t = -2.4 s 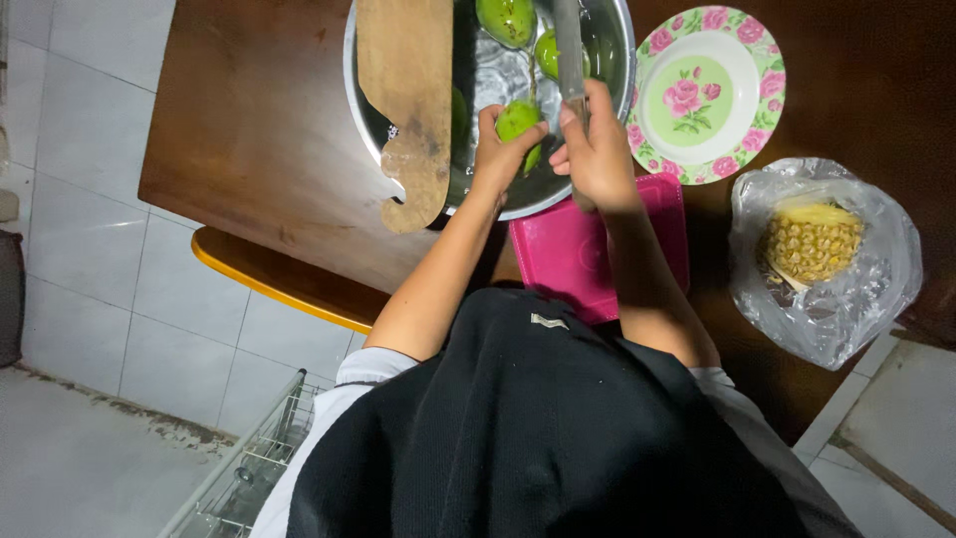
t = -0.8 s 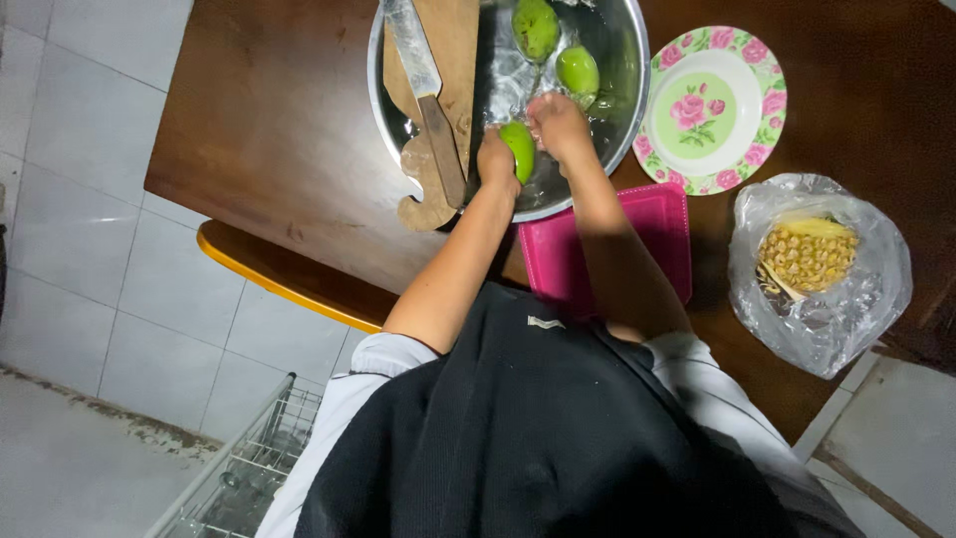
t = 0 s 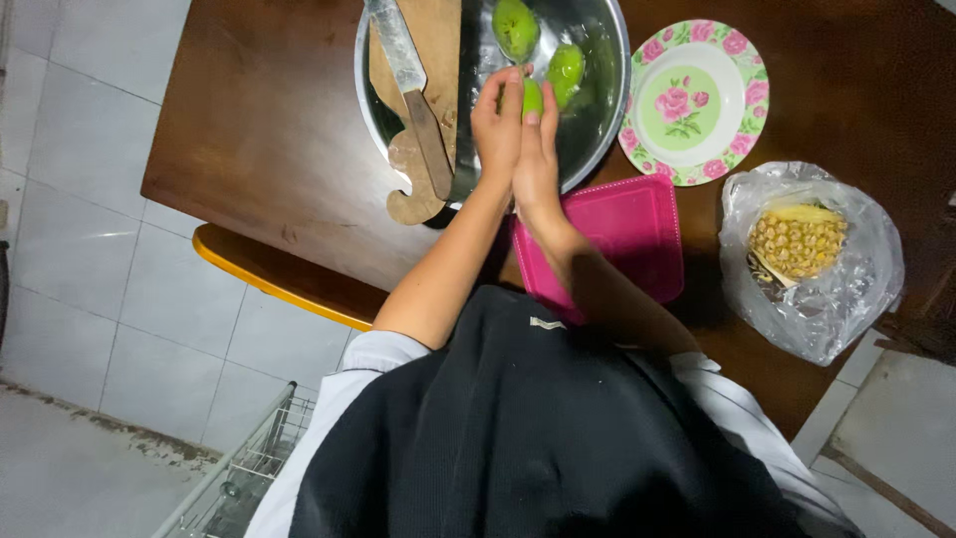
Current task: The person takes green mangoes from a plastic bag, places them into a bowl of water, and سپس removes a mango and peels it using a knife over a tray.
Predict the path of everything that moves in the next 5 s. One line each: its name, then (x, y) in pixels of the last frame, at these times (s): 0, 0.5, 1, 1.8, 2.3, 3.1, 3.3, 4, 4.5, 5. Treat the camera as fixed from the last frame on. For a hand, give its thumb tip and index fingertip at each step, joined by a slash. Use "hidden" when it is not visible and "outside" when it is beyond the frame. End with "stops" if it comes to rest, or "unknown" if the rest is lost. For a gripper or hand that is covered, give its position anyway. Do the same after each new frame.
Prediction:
knife with wooden handle: (409, 81) (409, 81) (409, 81) (409, 81) (409, 81) (526, 77) (610, 145) (591, 259) stops
green mango: (530, 102) (507, 119) (508, 143) (525, 164) (519, 181) (541, 228) (556, 251) (575, 259) (584, 280) (585, 295)
left hand: (517, 82)/(521, 76) (500, 117)/(508, 118) (504, 114)/(511, 122) (547, 151)/(511, 146) (529, 172)/(500, 161) (553, 216)/(539, 204) (582, 262)/(563, 226) (593, 284)/(580, 240) (599, 301)/(591, 265) (599, 315)/(593, 277)
right hand: (538, 117)/(541, 90) (510, 107)/(518, 100) (518, 151)/(512, 116) (554, 152)/(537, 143) (541, 170)/(539, 152) (543, 138)/(541, 101) (623, 223)/(613, 190) (624, 316)/(632, 268) (629, 312)/(631, 272) (622, 315)/(626, 281)

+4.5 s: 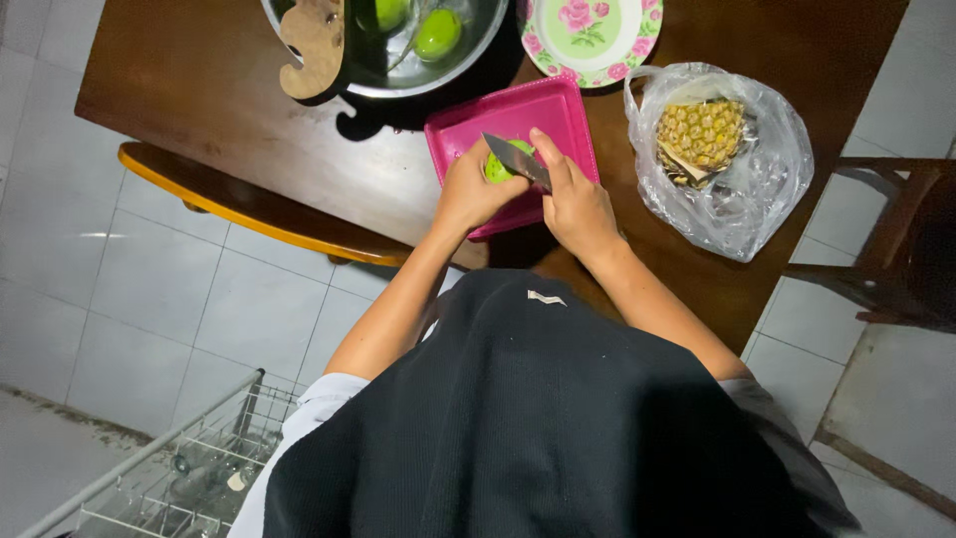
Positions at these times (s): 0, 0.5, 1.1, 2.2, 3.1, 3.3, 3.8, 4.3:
knife with wooden handle: (541, 176) (539, 182) (538, 171) (544, 155) (523, 174) (522, 171) (524, 161) (542, 139)
left hand: (523, 179)/(514, 148) (520, 185)/(512, 151) (524, 179)/(510, 137) (506, 188)/(495, 133) (508, 178)/(497, 131) (513, 176)/(495, 125) (509, 173)/(498, 134) (528, 183)/(516, 133)
right hand: (553, 187)/(540, 130) (547, 191)/(539, 143) (547, 189)/(541, 143) (537, 162)/(546, 137) (536, 194)/(523, 132) (534, 188)/(521, 131) (533, 178)/(525, 129) (547, 159)/(541, 121)

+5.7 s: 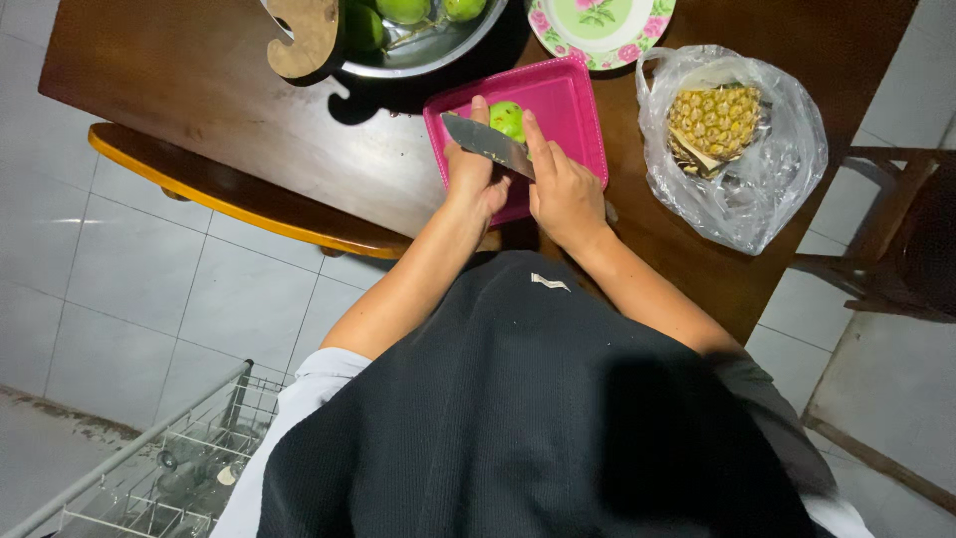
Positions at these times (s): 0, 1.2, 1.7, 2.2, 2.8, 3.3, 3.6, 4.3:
knife with wooden handle: (523, 164) (529, 158) (530, 155) (525, 142) (544, 131) (532, 157) (528, 142) (533, 137)
green mango: (505, 129) (509, 135) (509, 138) (511, 140) (514, 149) (514, 129) (520, 139) (523, 155)
left hand: (475, 102)/(496, 118) (491, 108)/(475, 128) (490, 113)/(478, 121) (493, 117)/(486, 103) (503, 117)/(500, 106) (499, 101)/(499, 100) (505, 122)/(499, 100) (508, 125)/(508, 97)
right hand: (542, 180)/(529, 113) (548, 168)/(535, 109) (546, 166)/(532, 110) (542, 157)/(528, 103) (557, 157)/(548, 93) (550, 171)/(539, 109) (547, 158)/(544, 113) (552, 153)/(540, 98)

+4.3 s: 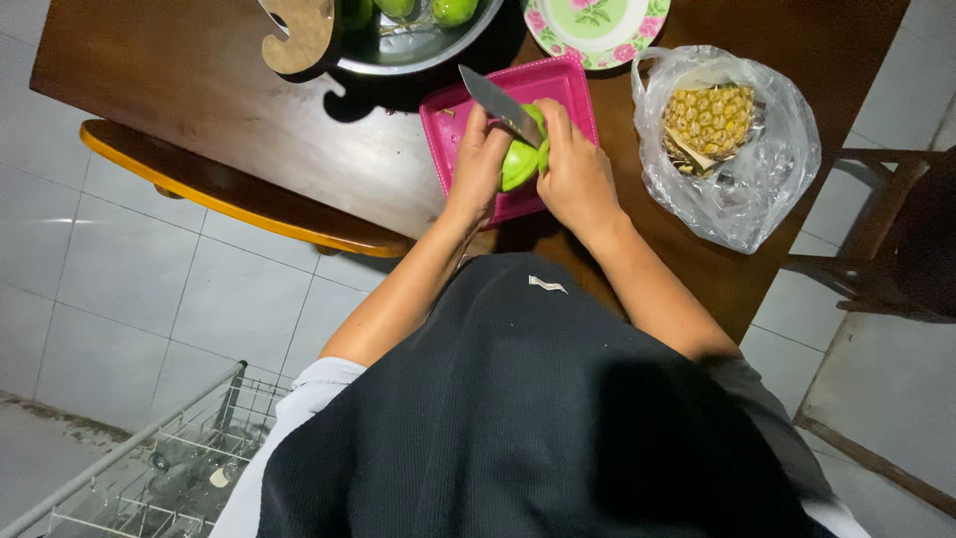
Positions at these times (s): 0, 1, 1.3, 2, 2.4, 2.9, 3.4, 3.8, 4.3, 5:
knife with wooden handle: (532, 134) (543, 129) (545, 117) (520, 166) (521, 173) (512, 158) (516, 165) (522, 154) (512, 145) (522, 131)
green mango: (521, 152) (516, 157) (520, 157) (498, 144) (500, 144) (503, 145) (500, 138) (506, 125) (498, 125) (512, 137)
left hand: (506, 121)/(506, 93) (515, 125)/(520, 115) (524, 122)/(528, 124) (481, 105)/(507, 129) (480, 108)/(504, 128) (485, 113)/(497, 125) (481, 106)/(490, 110) (489, 103)/(494, 78) (476, 106)/(486, 75) (494, 124)/(503, 89)
right hand: (551, 151)/(539, 94) (559, 150)/(548, 114) (554, 150)/(543, 116) (533, 182)/(522, 126) (534, 185)/(525, 131) (523, 169)/(523, 129) (535, 177)/(522, 119) (552, 171)/(540, 101) (539, 161)/(530, 94) (535, 141)/(536, 79)

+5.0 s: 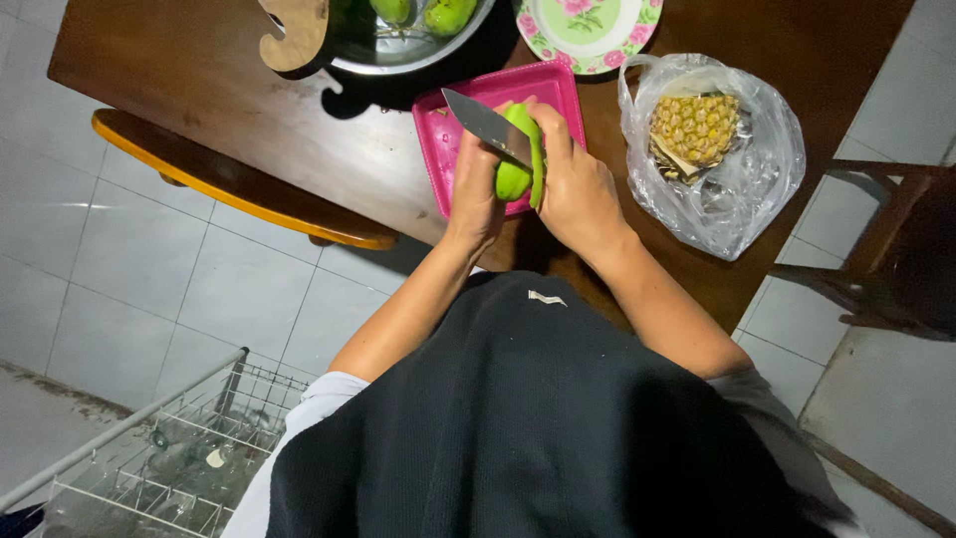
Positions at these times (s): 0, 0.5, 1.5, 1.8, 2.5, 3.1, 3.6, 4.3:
knife with wooden handle: (523, 149) (538, 153) (543, 147) (527, 133) (545, 174) (510, 177) (502, 167) (507, 163)
green mango: (514, 154) (517, 168) (510, 177) (510, 188) (485, 170) (489, 146) (491, 149) (489, 141)
left hand: (496, 142)/(506, 107) (500, 147)/(514, 118) (503, 160)/(532, 128) (506, 168)/(535, 142) (471, 138)/(494, 155) (464, 111)/(488, 130) (469, 118)/(483, 131) (462, 116)/(467, 92)
right hand: (537, 159)/(538, 100) (554, 172)/(548, 112) (539, 165)/(539, 131) (544, 172)/(540, 148) (531, 165)/(542, 158) (526, 195)/(509, 132) (521, 179)/(508, 128) (528, 180)/(511, 117)

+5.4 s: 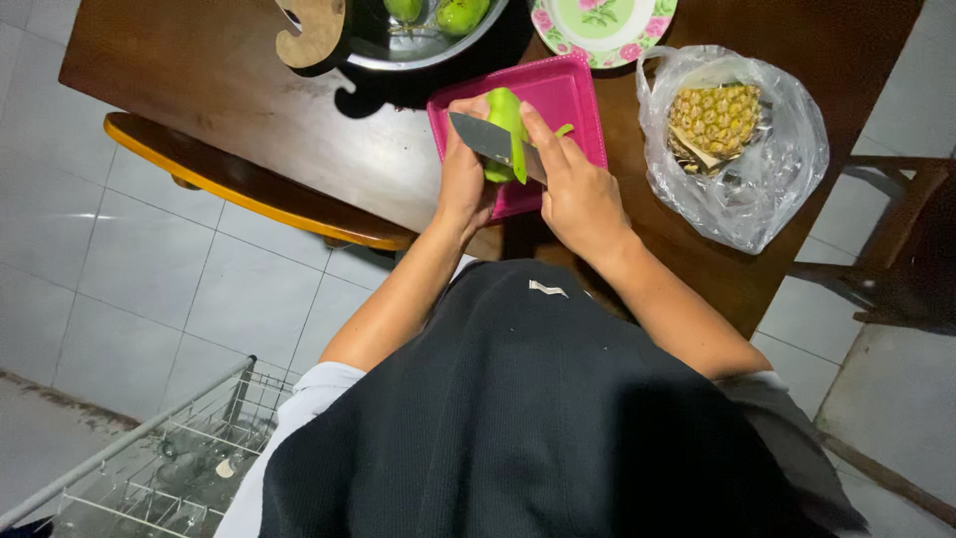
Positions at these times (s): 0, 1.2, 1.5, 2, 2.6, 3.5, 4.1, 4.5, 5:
knife with wooden handle: (530, 163) (528, 166) (538, 114) (537, 161) (533, 147) (548, 116) (527, 145) (518, 181) (513, 161)
green mango: (503, 133) (506, 136) (534, 163) (510, 135) (522, 153) (525, 166) (497, 158) (500, 144) (506, 152)
left hand: (474, 110)/(488, 108) (482, 101)/(504, 103) (511, 131)/(522, 122) (490, 99)/(504, 104) (509, 125)/(512, 108) (524, 138)/(538, 130) (483, 113)/(516, 132) (478, 112)/(500, 127) (483, 120)/(482, 121)
right hand: (554, 179)/(533, 111) (545, 179)/(533, 108) (558, 142)/(552, 86) (556, 183)/(547, 106) (542, 156)/(545, 100) (556, 149)/(551, 112) (540, 164)/(537, 95) (539, 194)/(517, 126) (524, 173)/(523, 124)

